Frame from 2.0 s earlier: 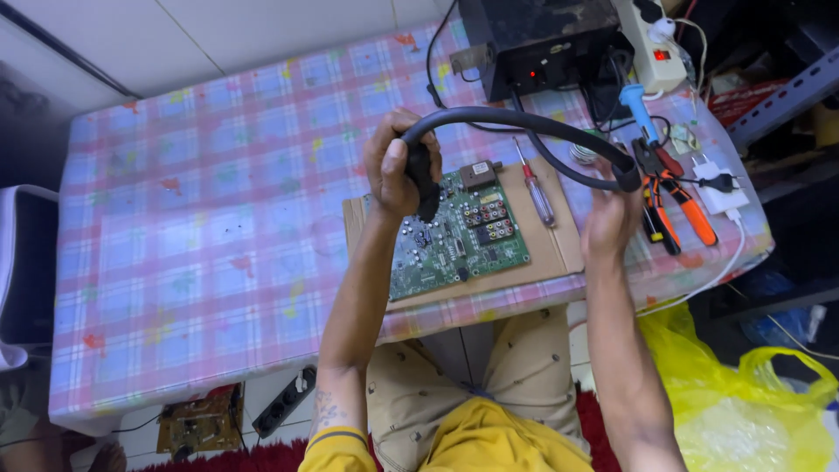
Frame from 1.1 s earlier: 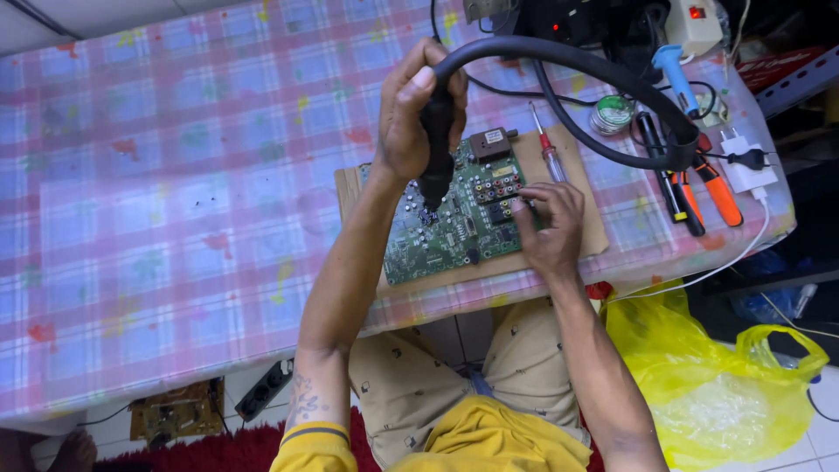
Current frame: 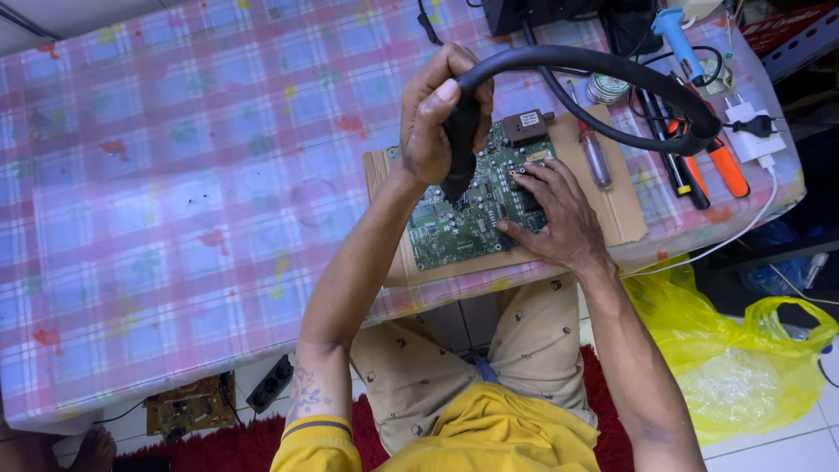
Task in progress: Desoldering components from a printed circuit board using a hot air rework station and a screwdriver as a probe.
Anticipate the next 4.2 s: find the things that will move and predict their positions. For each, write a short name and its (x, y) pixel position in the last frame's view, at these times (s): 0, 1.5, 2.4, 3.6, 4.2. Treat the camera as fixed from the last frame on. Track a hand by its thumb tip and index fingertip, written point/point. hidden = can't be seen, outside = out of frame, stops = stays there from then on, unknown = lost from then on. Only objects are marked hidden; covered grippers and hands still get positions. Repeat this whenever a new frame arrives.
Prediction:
black hot air gun handpiece: (460, 142) (424, 126) (457, 143) (455, 149) (448, 143)
left hand: (456, 87)/(483, 98) (390, 61)/(422, 69) (451, 102)/(483, 110) (446, 102)/(481, 111) (436, 92)/(468, 96)

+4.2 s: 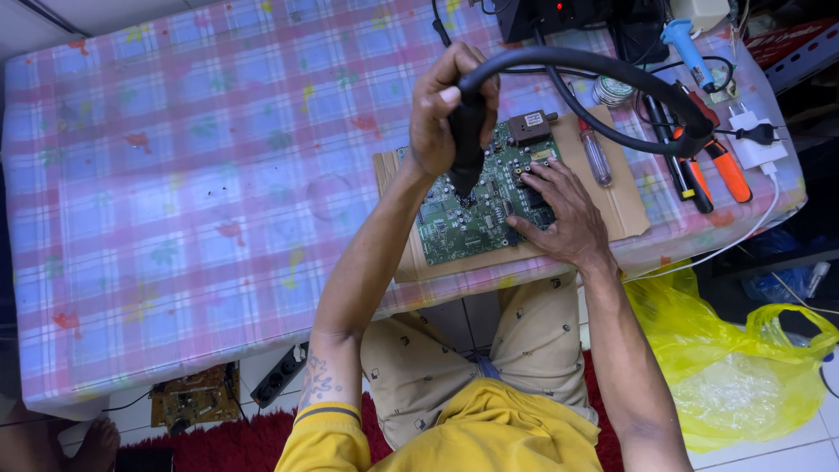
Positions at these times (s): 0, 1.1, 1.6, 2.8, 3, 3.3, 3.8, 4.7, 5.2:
black hot air gun handpiece: (467, 139) (449, 128) (442, 125) (450, 128) (437, 124) (428, 121) (439, 123) (447, 125) (451, 129)
green circuit board: (485, 195) (485, 195) (470, 186) stops
brown cardboard sheet: (509, 195) (509, 195) (494, 186) stops
left hand: (459, 90)/(487, 96) (437, 71)/(469, 76) (430, 70)/(463, 75) (441, 75)/(470, 84) (415, 58)/(444, 65) (401, 55)/(433, 60) (416, 64)/(450, 67) (434, 77)/(472, 77) (442, 75)/(478, 78)
right hand: (511, 221)/(522, 176) (510, 220)/(523, 175) (496, 211)/(505, 167) stops

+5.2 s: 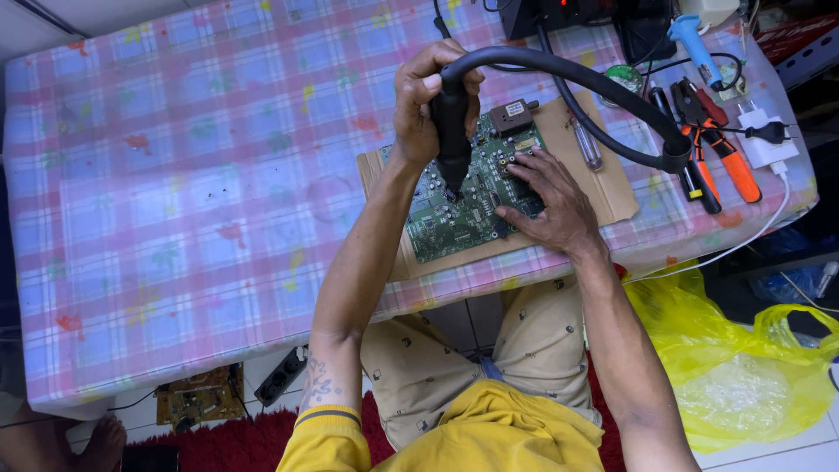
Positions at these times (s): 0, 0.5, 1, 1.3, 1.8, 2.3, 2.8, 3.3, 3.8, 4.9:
clear and red handled screwdriver: (583, 134) (583, 134) (586, 136) (598, 173) (619, 218) (564, 245) (510, 216) (507, 219) (501, 216) (520, 213)
left hand: (441, 77)/(478, 80) (423, 70)/(460, 72) (418, 68)/(454, 67) (415, 69)/(451, 68) (419, 71)/(455, 72) (430, 78)/(466, 75) (439, 81)/(477, 79) stops
right hand: (501, 211)/(509, 169) (543, 181)/(549, 158) (581, 159)/(597, 156) (620, 194)/(630, 189) (627, 208)/(643, 195) (546, 253)/(560, 232) (493, 218)/(496, 202) (492, 225)/(497, 206) (488, 227)/(490, 203) (504, 216)/(507, 209)

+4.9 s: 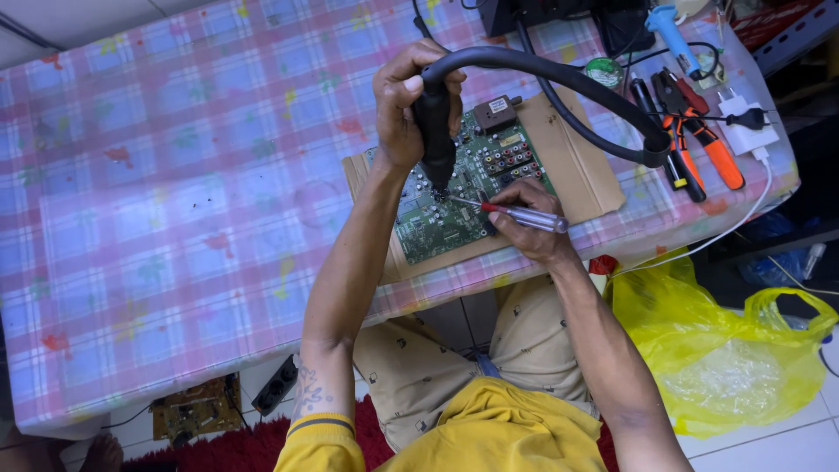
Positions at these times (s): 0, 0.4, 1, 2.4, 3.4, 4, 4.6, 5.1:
left hand: (420, 79)/(459, 78) (420, 78)/(458, 77) (420, 77)/(459, 77) (401, 69)/(442, 68) (406, 71)/(447, 70) stops

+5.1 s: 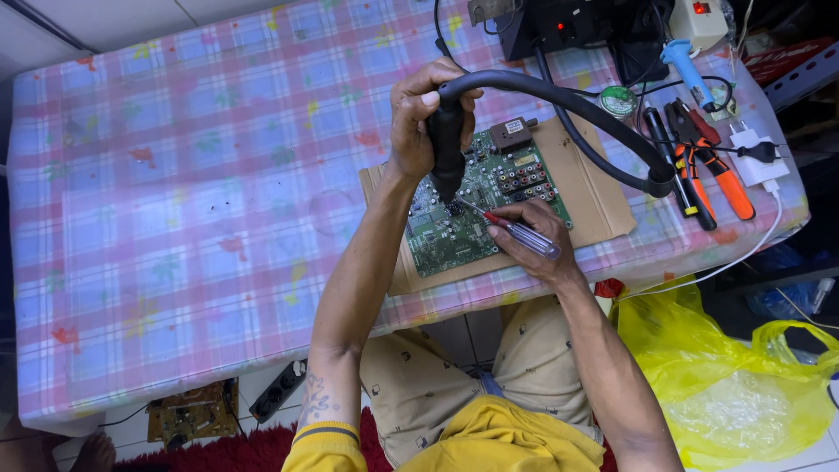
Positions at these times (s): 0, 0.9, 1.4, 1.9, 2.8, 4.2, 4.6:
clear and red handled screwdriver: (507, 226) (523, 233) (511, 229) (512, 232) (497, 236) (508, 231) (503, 226)
left hand: (439, 94)/(475, 95) (443, 95)/(479, 96) (440, 95)/(479, 96) (441, 94)/(480, 95) (437, 95)/(476, 93) (442, 78)/(487, 65) (425, 77)/(465, 73)
right hand: (492, 232)/(496, 215) (509, 237)/(509, 228) (497, 235)/(498, 223) (498, 238)/(497, 226) (485, 246)/(482, 224) (489, 239)/(490, 214) (485, 236)/(489, 215)

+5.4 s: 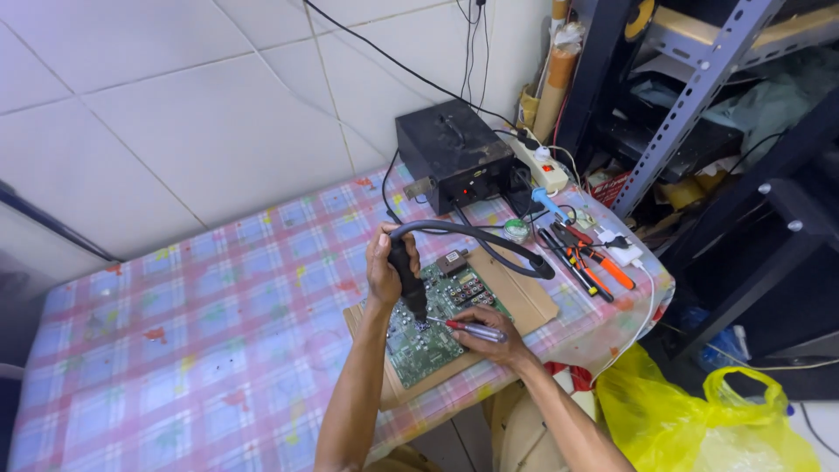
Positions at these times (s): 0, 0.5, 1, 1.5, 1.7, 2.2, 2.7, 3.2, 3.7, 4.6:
left hand: (383, 234)/(407, 235) (380, 237)/(407, 238) (386, 241)/(413, 238) (396, 243)/(422, 241) stops

